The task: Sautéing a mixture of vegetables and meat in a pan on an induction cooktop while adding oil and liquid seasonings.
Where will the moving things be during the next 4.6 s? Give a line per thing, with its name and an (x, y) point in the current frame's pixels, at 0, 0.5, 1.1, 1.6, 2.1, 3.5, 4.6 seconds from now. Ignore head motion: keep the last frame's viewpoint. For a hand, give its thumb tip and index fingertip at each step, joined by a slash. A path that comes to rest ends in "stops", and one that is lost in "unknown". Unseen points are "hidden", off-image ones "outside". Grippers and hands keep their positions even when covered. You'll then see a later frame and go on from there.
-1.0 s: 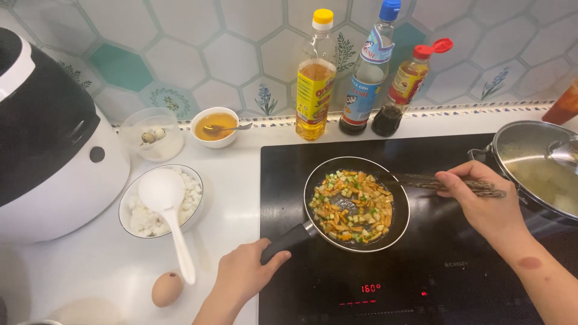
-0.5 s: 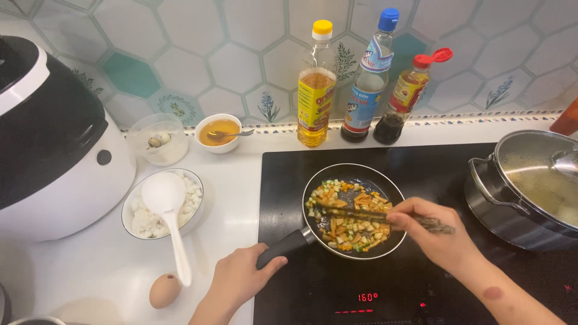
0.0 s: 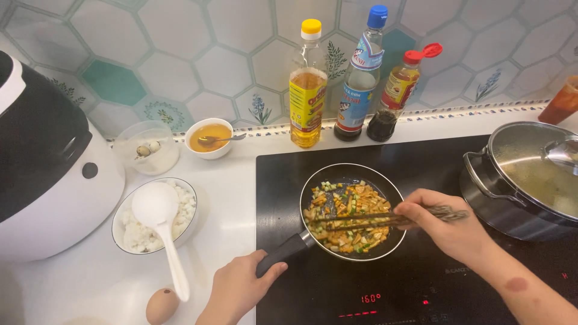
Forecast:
pair of dark patterned chopsticks: (390, 219) (439, 221) (401, 204) (444, 195) (407, 208) (421, 202) (425, 239)
left hand: (285, 267)/(264, 268) (284, 266)/(264, 275) (284, 266)/(265, 270) (280, 262)/(266, 258) (281, 263)/(264, 252) (279, 261)/(266, 260) (281, 262)/(266, 254)
right hand: (406, 208)/(400, 210) (440, 211)/(436, 216) (411, 200)/(407, 201) (446, 188)/(441, 192) (423, 201)/(414, 205) (429, 198)/(422, 198) (442, 219)/(437, 226)

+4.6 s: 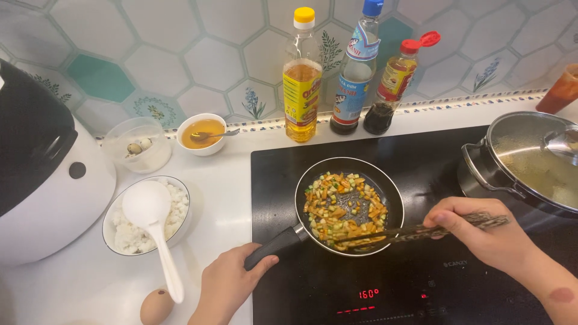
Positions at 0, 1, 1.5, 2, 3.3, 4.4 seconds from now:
pair of dark patterned chopsticks: (422, 233) (391, 190) (414, 190) (405, 227) (391, 218) (421, 201)
left hand: (277, 259)/(261, 251) (275, 259)/(261, 257) (273, 260)/(261, 255) (274, 258)/(261, 258) (274, 259)/(260, 251) (280, 247)/(269, 234)
right hand: (439, 212)/(434, 219) (402, 184)/(397, 185) (418, 183)/(412, 185) (421, 216)/(418, 220) (409, 206)/(401, 213) (431, 185)/(430, 196)

